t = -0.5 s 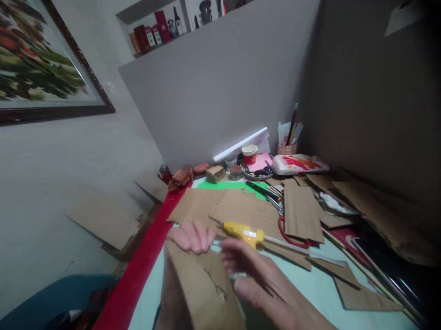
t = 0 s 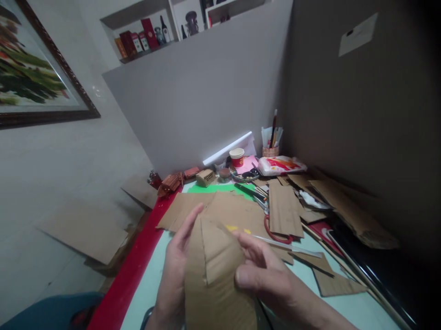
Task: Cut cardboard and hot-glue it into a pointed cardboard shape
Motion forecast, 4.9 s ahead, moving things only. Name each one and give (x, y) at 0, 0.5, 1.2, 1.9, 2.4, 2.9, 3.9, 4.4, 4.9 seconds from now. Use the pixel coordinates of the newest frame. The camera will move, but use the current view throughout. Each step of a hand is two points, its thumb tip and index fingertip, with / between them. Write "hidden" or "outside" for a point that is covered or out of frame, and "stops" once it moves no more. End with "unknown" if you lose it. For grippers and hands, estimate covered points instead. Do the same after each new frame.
pointed cardboard shape: (217, 280) (225, 269) (227, 250) (222, 253) (220, 252) (226, 256) (235, 251) (241, 251) (243, 252)
left hand: (213, 233)/(203, 207) (213, 249)/(208, 232) (207, 251)/(197, 219) (211, 249)/(201, 225) (213, 250)/(205, 227) (235, 268)/(215, 235) (230, 256)/(218, 233) unknown
right hand: (237, 279)/(215, 244) (240, 255)/(226, 227) (225, 263)/(227, 236) (224, 266)/(221, 235) (229, 257)/(227, 227) (225, 269)/(229, 224) (230, 257)/(231, 233) (236, 247)/(235, 250) (238, 241)/(236, 246)

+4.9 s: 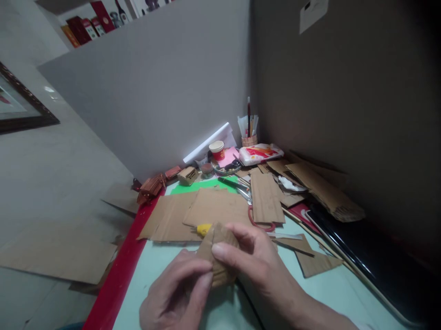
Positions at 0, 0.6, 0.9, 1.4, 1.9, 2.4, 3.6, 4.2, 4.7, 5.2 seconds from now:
pointed cardboard shape: (219, 258) (212, 254) (215, 252) (217, 252) (212, 259) (221, 259) (215, 266) (224, 267) (218, 265) (224, 261)
left hand: (211, 265)/(211, 268) (193, 248)/(189, 247) (198, 253)/(197, 263) (204, 252)/(204, 267) (199, 242)/(200, 254) (209, 246)/(210, 266) (202, 236)/(204, 260) (205, 240)/(208, 268) (201, 233)/(206, 263) (209, 245)/(202, 267)
right hand: (210, 249)/(213, 251) (202, 269)/(210, 231) (207, 264)/(220, 231) (208, 260)/(222, 227) (204, 259)/(200, 249) (204, 263)/(211, 260) (212, 251)/(209, 250) (216, 245)/(227, 264) (214, 241)/(218, 254) (215, 227)/(217, 238)

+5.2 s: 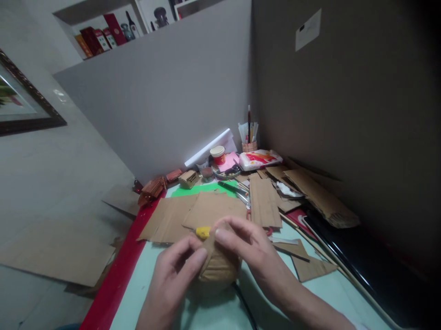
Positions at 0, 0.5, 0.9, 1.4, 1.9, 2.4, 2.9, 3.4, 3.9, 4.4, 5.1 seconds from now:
pointed cardboard shape: (220, 260) (226, 269) (220, 266) (208, 251) (213, 251) (213, 251) (214, 253) (208, 261) (205, 261) (213, 263) (218, 266)
left hand: (206, 245)/(199, 267) (224, 257)/(216, 276) (208, 245)/(212, 253) (192, 239)/(193, 244) (201, 248)/(202, 263) (204, 248)/(202, 268) (204, 246)/(204, 263) (198, 242)/(196, 239) (187, 242)/(191, 239) (193, 241)/(200, 237) (210, 242)/(208, 228)
right hand: (213, 228)/(214, 239) (214, 234)/(224, 250) (219, 219)/(222, 224) (206, 262)/(210, 213) (208, 262)/(205, 229) (209, 265)/(205, 230) (208, 263)/(206, 229) (209, 257)/(206, 224) (216, 227)/(217, 215) (225, 212)/(214, 212) (218, 215)/(216, 227)

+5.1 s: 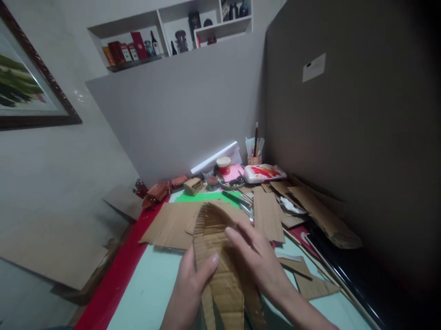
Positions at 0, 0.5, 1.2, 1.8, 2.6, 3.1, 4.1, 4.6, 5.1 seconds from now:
pointed cardboard shape: (224, 273) (219, 292) (221, 306) (218, 315) (212, 311) (185, 310) (168, 295) (170, 297) (167, 322)
red-handled scissors: (252, 218) (252, 218) (252, 218) (252, 218) (252, 218) (252, 218) (252, 218) (252, 218) (237, 232)
rectangular cardboard piece: (267, 215) (267, 215) (267, 215) (267, 215) (267, 215) (267, 215) (267, 215) (267, 215) (272, 206)
left hand: (217, 249)/(214, 235) (204, 244)/(206, 237) (210, 248)/(215, 247) (213, 254)/(221, 248) (216, 264)/(223, 268) (190, 252)/(193, 253) (166, 258)/(172, 261) (173, 264)/(182, 262) (172, 264)/(185, 262)
right hand: (226, 223)/(223, 234) (224, 246)/(216, 251) (221, 257)/(218, 260) (217, 246)/(213, 251) (218, 263)/(212, 275) (274, 241)/(271, 252) (245, 259)/(237, 256) (259, 230)/(265, 226) (259, 228)/(264, 223)

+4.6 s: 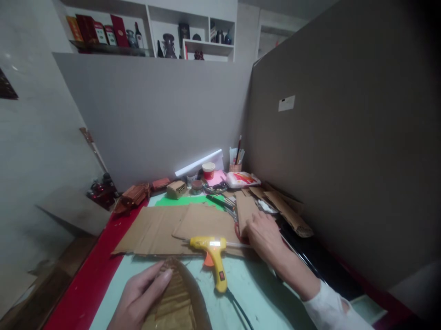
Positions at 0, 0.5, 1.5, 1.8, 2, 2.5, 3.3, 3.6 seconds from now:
pointed cardboard shape: (175, 301) (173, 328) (184, 306) (183, 306) (185, 310) (189, 312) (184, 319) (186, 321)
red-handled scissors: (237, 225) (241, 225) (232, 261) (227, 280) (228, 282) (223, 278) (227, 283) (227, 283)
left hand: (177, 265)/(181, 264) (175, 266)/(185, 263) (188, 257)/(199, 252) (189, 262)/(199, 259) (191, 266)/(200, 267) (195, 266)/(205, 263) (197, 275)/(207, 268) (197, 276)/(206, 268)

